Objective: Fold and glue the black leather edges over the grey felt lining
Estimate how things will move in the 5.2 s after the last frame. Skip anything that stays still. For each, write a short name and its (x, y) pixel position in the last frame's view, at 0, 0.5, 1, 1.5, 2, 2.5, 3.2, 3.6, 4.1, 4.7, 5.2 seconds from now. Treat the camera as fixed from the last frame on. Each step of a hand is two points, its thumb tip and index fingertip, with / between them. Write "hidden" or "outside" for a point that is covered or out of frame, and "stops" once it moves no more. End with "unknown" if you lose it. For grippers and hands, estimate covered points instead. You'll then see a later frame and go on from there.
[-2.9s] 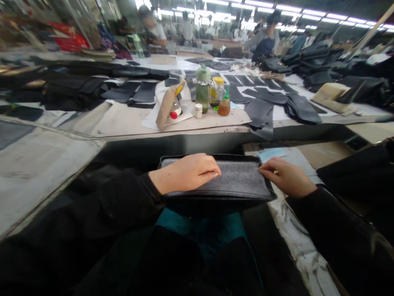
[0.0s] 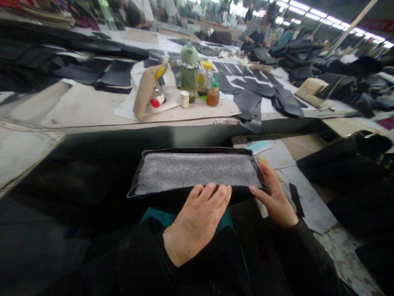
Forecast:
black leather bag with grey felt panel: (197, 174) (208, 176) (203, 182) (190, 183) (185, 183) (195, 176) (197, 178) (198, 179) (200, 179) (210, 176) (211, 178)
left hand: (220, 206)/(233, 190) (226, 203)/(232, 191) (138, 213)/(143, 210) (136, 208)/(147, 202) (141, 202)/(126, 173) (143, 197)/(133, 167) (187, 158)/(196, 154) (188, 160)/(196, 156) (192, 165)/(195, 168) (212, 165)/(212, 160) (230, 159)/(233, 155)
right hand: (253, 187)/(261, 165) (255, 187)/(260, 167) (251, 189)/(260, 170) (221, 211)/(218, 189) (159, 222)/(144, 212) (155, 220)/(139, 211) (208, 152)/(205, 150) (207, 156)/(204, 157) (209, 163)/(206, 167) (245, 153)/(241, 149) (242, 149)/(242, 153)

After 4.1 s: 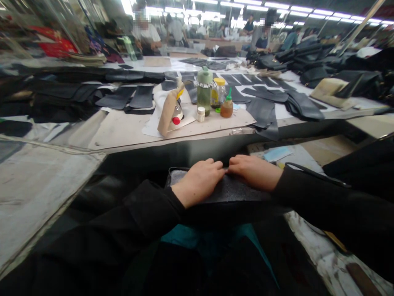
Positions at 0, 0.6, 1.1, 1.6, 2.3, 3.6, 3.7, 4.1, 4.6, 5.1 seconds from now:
black leather bag with grey felt panel: (227, 191) (235, 188) (235, 189) (234, 194) (215, 193) (208, 195) stops
left hand: (217, 178)/(220, 180) (237, 177)/(235, 171) (253, 169)/(255, 165) (257, 175)/(258, 171) (176, 175)/(177, 161) (179, 179)/(184, 170) (179, 179)/(183, 171) (178, 180)/(181, 172) (176, 176)/(181, 169) (179, 175)/(183, 170)
right hand: (234, 174)/(230, 178) (269, 163)/(262, 158) (264, 159)/(265, 163) (274, 171)/(264, 173) (207, 173)/(206, 171) (178, 168)/(184, 172) (177, 166)/(185, 173) (178, 171)/(183, 172) (179, 169)/(184, 172) (181, 168)/(186, 170)

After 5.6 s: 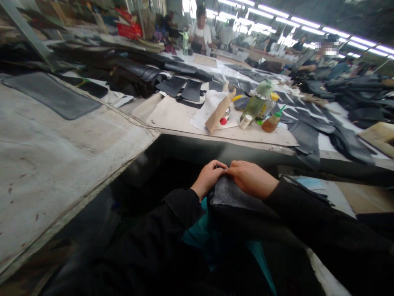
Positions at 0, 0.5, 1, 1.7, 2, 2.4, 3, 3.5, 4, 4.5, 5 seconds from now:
black leather bag with grey felt panel: (249, 204) (248, 207) (257, 200) (272, 196) (270, 198) (274, 202) (278, 204) (284, 202) (359, 241) (359, 241) (306, 214)
yellow scraper with curved notch: hidden hidden (322, 214) (322, 214) (322, 214) (322, 214) (314, 199) outside outside outside (373, 263)
long wooden stick tool: hidden hidden hidden (368, 275) hidden hidden hidden outside outside outside hidden
left hand: (223, 173)/(226, 170) (221, 172)/(226, 171) (227, 172)/(229, 175) (277, 197)/(272, 184) (283, 186)/(273, 178) (305, 188)/(293, 186) (311, 191)/(291, 194) (321, 171)/(303, 182) outside outside/(372, 234) (344, 232)/(342, 234)
right hand: (233, 176)/(227, 178) (241, 179)/(232, 178) (266, 190)/(258, 187) (356, 280)/(347, 264) (341, 266)/(338, 256) (342, 253)/(345, 245) (309, 208)/(313, 208) outside/(389, 194) outside outside/(393, 233) (372, 280)/(366, 242)

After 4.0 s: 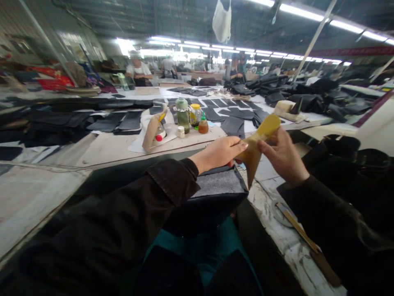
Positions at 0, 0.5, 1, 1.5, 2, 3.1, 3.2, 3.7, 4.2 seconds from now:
black leather bag with grey felt panel: (206, 189) (206, 189) (199, 188) (198, 183) (197, 179) (194, 184) (192, 186) (198, 186) hidden
yellow scraper with curved notch: (255, 146) (265, 195) (263, 202) (254, 200) (251, 197) (272, 185) (269, 185) (250, 183) (251, 180)
left hand: (249, 147)/(242, 154) (251, 176)/(249, 182) (242, 188)/(245, 191) (243, 188)/(246, 190) (243, 188)/(245, 190) (232, 185)/(240, 184) (235, 193)/(242, 191) (231, 198)/(242, 195) unknown
right hand: (259, 142)/(268, 125) (270, 198)/(262, 175) (265, 214)/(264, 189) (253, 212)/(257, 186) (249, 209)/(255, 183) (260, 197)/(261, 180) (258, 192)/(258, 178) (241, 187)/(239, 175) (246, 187)/(243, 177)

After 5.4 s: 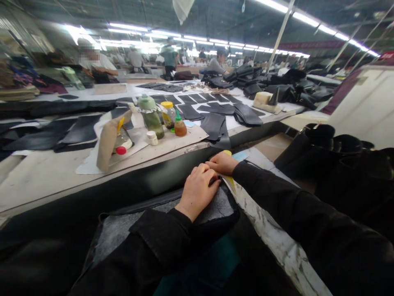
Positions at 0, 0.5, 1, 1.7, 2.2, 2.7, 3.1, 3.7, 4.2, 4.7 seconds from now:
black leather bag with grey felt panel: (169, 215) (171, 214) (168, 216) (168, 217) (171, 216) (166, 216) (167, 218) (167, 220) (120, 272) (120, 272)
yellow scraper with curved notch: (229, 171) (230, 174) (232, 179) (232, 184) (231, 189) (241, 176) (232, 175) (228, 173) (239, 175) outside
left hand: (219, 181)/(216, 182) (219, 183)/(216, 184) (218, 185)/(215, 184) (210, 184)/(214, 182) (210, 182)/(215, 182) (208, 180)/(216, 179) (209, 182)/(219, 180) (211, 182)/(218, 181) (213, 253)/(218, 230) outside
right hand: (206, 163)/(215, 170) (208, 165)/(216, 173) (210, 166)/(217, 175) (212, 169)/(218, 177) (212, 173)/(215, 176) (237, 176)/(236, 181) (223, 183)/(221, 172) (222, 182)/(216, 173) (222, 180)/(220, 168) outside/(86, 291)

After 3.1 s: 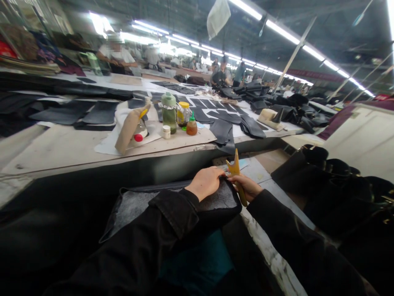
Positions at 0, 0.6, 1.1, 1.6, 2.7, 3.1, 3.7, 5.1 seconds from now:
black leather bag with grey felt panel: (179, 200) (178, 202) (157, 223) (157, 223) (159, 210) (160, 204) (159, 200) (139, 226)
yellow scraper with curved notch: (236, 174) (233, 173) (247, 171) outside (79, 289) (82, 276) (93, 276) outside
left hand: (217, 176)/(226, 176) (219, 177)/(224, 178) (230, 218)/(231, 207) outside/(95, 294) (96, 262)/(103, 274) (100, 252)/(100, 265) (107, 249)/(113, 261) outside/(93, 295)
right hand: (228, 180)/(226, 171) (227, 179)/(222, 171) (233, 173)/(230, 164) (122, 255)/(122, 237) (111, 241)/(110, 244) (115, 238)/(111, 242) (121, 220)/(117, 224) (126, 223)/(114, 214)

